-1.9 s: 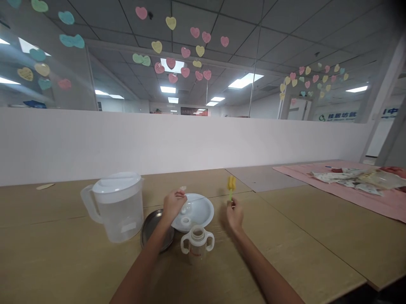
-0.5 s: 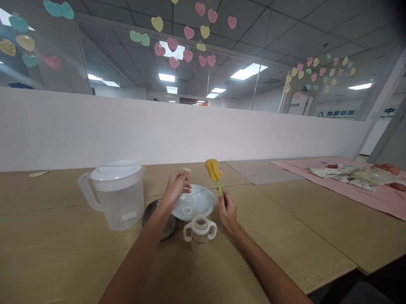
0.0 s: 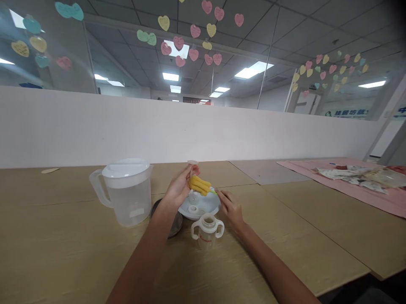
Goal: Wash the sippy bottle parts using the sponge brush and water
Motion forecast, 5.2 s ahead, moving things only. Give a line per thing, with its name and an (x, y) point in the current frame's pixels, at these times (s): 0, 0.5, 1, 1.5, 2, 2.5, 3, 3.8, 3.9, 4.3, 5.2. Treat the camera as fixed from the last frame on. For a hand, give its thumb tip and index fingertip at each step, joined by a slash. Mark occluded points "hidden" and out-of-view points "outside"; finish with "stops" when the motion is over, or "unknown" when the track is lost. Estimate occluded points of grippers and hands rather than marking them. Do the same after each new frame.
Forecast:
yellow sponge brush with green handle: (204, 187) (210, 186) (206, 190) (209, 186) (210, 183) (210, 184) (209, 184) (212, 182) (213, 182) (216, 182) (212, 192)
weighted sippy straw with white ends: (192, 170) (200, 173) (173, 182) (160, 216) hidden hidden hidden hidden hidden hidden hidden
clear dome bottle cap: (193, 198) (193, 198) (193, 198) (193, 198) (195, 199) (197, 200) (198, 200) (194, 183) (194, 180) (195, 179) (207, 189)
left hand: (193, 165)/(195, 167) (203, 170)/(203, 172) (178, 173)/(178, 176) (170, 204)/(168, 205) (199, 203)/(199, 194) (200, 206)/(195, 197) (198, 204)/(199, 204) (194, 184)/(198, 183) (194, 180)/(196, 176) (196, 187)/(195, 166) (211, 200)/(216, 187)
right hand: (223, 200)/(215, 191) (228, 198)/(220, 188) (230, 196)/(220, 190) (232, 196)/(223, 188) (230, 197)/(222, 190) (229, 197)/(222, 190) (229, 198)/(222, 191) (229, 196)/(224, 191) (229, 196)/(225, 192) (230, 196)/(227, 193) (221, 201)/(223, 207)

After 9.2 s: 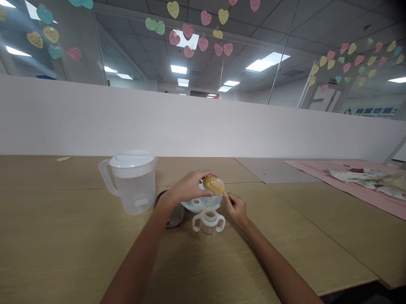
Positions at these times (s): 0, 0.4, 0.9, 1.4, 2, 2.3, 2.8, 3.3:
left hand: (214, 195)/(219, 179) (215, 195)/(218, 178) (214, 196)/(217, 179) (212, 194)/(215, 177) (206, 192)/(214, 179) (207, 195)/(215, 180) (208, 195)/(215, 180) (210, 200)/(216, 182)

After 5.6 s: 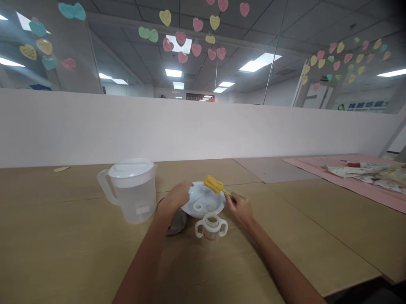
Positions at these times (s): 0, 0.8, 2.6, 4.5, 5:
yellow sponge brush with green handle: (217, 186) (215, 187) (205, 195) (206, 189) (202, 196)
right hand: (227, 195)/(231, 204) (225, 196)/(230, 204) (226, 205)/(219, 197) (227, 202)/(221, 195) (224, 207)/(217, 199)

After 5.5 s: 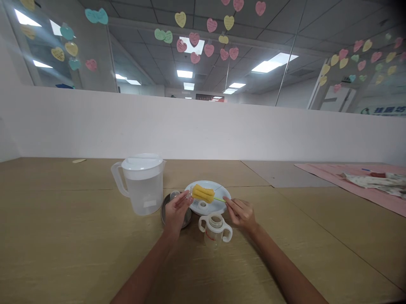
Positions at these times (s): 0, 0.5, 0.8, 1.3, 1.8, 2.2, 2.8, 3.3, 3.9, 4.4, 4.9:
yellow sponge brush with green handle: (207, 195) (206, 198) (211, 191) (205, 196) (203, 200) (209, 192) (206, 193) (210, 188) (208, 195) (216, 183) (211, 192)
clear silicone nipple: (191, 195) (190, 197) (194, 200) (190, 200) (187, 203) (193, 200) (195, 203) (195, 203) (187, 192) stops
left hand: (194, 199)/(189, 192) (195, 201)/(191, 194) (196, 202)/(193, 196) (194, 202)/(188, 199) (191, 204)/(189, 200) (191, 205)/(194, 207) (193, 208)/(197, 211) (192, 209)/(197, 211) (184, 194)/(183, 191) (187, 194)/(187, 202) (185, 194)/(186, 198)

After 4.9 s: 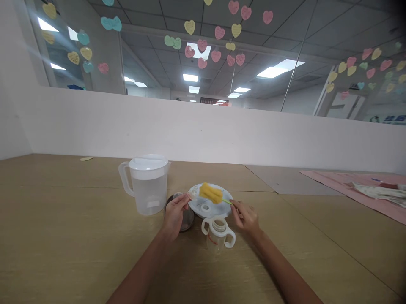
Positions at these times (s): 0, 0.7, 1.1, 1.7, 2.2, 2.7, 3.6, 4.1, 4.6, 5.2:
yellow sponge brush with green handle: (214, 195) (219, 189) (218, 189) (221, 187) (222, 198) (212, 206) (212, 202) (209, 201) (217, 192) (217, 191)
clear silicone nipple: (192, 195) (179, 196) hidden hidden hidden hidden hidden hidden hidden hidden
white screw collar ring: (206, 208) (206, 208) (206, 208) (206, 208) (206, 208) (198, 206) (198, 206) (197, 208) (198, 205) (196, 203)
left hand: (190, 196)/(190, 199) (178, 198)/(178, 194) (184, 203)/(183, 204) (182, 209)/(182, 212) (187, 205)/(184, 202) (194, 209)/(197, 202) (196, 210)/(195, 199) (197, 214)/(196, 201) (201, 214)/(195, 201) (201, 209)/(195, 198)
right hand: (233, 209)/(228, 202) (236, 204)/(233, 200) (235, 204)/(233, 201) (239, 202)/(236, 198) (244, 202)/(237, 200) (232, 206)/(225, 204) (236, 206)/(229, 203) (236, 206)/(228, 200) (238, 205)/(231, 198) (237, 208)/(231, 201)

